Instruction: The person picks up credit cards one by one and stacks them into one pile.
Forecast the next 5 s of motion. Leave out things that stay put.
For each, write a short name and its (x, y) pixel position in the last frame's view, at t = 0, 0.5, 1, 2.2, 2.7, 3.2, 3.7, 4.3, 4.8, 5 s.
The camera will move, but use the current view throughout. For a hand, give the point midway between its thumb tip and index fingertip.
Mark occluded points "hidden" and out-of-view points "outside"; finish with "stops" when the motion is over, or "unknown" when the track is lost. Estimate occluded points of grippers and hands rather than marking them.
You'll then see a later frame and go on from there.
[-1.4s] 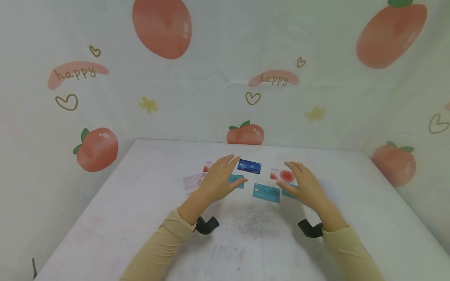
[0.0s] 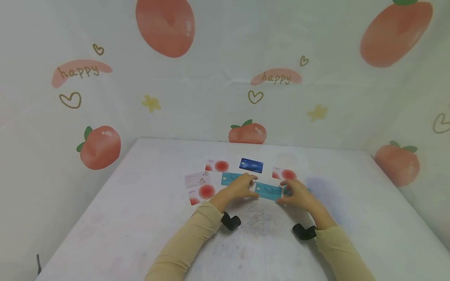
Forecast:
teal VIP card: (269, 191) (269, 192) (268, 191) (269, 191) (267, 187) (265, 183) (260, 184) (255, 186) (250, 189) (248, 190)
left hand: (257, 189) (257, 190) (257, 191) (257, 189) (256, 186) (252, 182) (248, 183) (242, 185) (237, 189) (235, 190)
right hand: (278, 195) (277, 197) (278, 197) (278, 195) (276, 189) (273, 186) (270, 186) (265, 189) (259, 191) (258, 192)

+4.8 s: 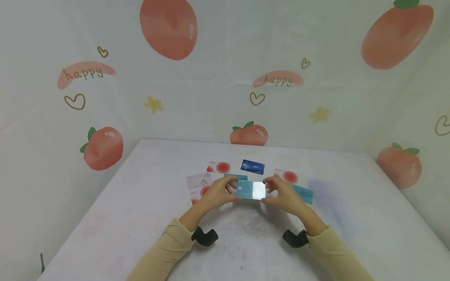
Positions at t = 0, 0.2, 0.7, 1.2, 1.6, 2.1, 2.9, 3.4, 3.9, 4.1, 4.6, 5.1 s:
teal VIP card: (251, 190) (250, 191) (246, 196) (244, 200) (242, 203) (242, 206) (243, 209) stops
left hand: (238, 190) (237, 191) (232, 196) (231, 201) (230, 204) (229, 208) (230, 211) stops
right hand: (260, 192) (259, 193) (255, 197) (253, 202) (251, 204) (251, 208) (252, 212) stops

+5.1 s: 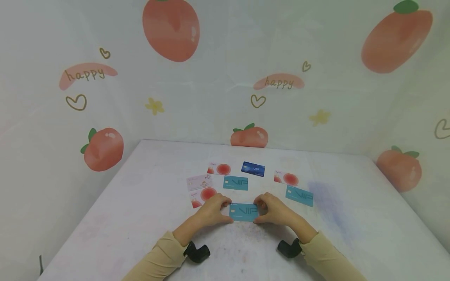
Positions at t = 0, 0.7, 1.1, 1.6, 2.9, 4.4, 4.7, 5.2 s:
left hand: (230, 214) (229, 204) (233, 198) (249, 194) (285, 193) (290, 193) (286, 191) (284, 192)
right hand: (252, 215) (258, 205) (266, 200) (281, 196) (309, 200) (310, 200) (309, 198) (306, 197)

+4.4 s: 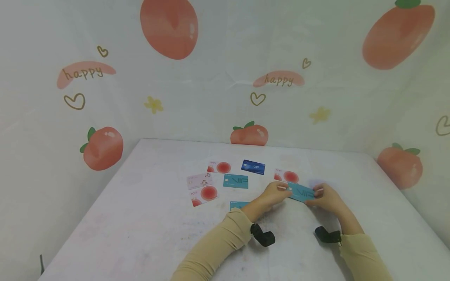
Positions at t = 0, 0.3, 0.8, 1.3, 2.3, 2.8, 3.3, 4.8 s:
teal VIP card: (301, 193) (299, 191) (296, 190) (297, 190) (289, 191) (284, 191) (280, 191) (258, 196)
left hand: (290, 191) (287, 189) (284, 190) (285, 189) (276, 189) (271, 190) (266, 190) (245, 196)
right hand: (310, 198) (309, 196) (307, 195) (306, 194) (299, 195) (295, 195) (291, 195) (267, 199)

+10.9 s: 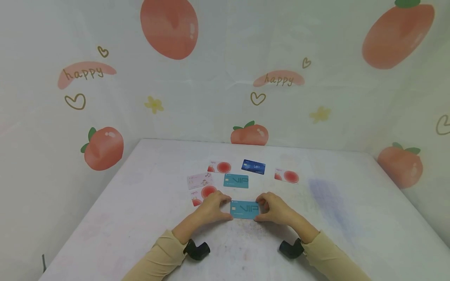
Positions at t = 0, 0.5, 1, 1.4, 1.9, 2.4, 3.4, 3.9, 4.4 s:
left hand: (230, 210) (229, 206) (236, 200) (245, 192) (257, 184) (264, 179) (276, 177) stops
right hand: (254, 213) (258, 207) (264, 201) (272, 195) (284, 188) (292, 182) (295, 179) stops

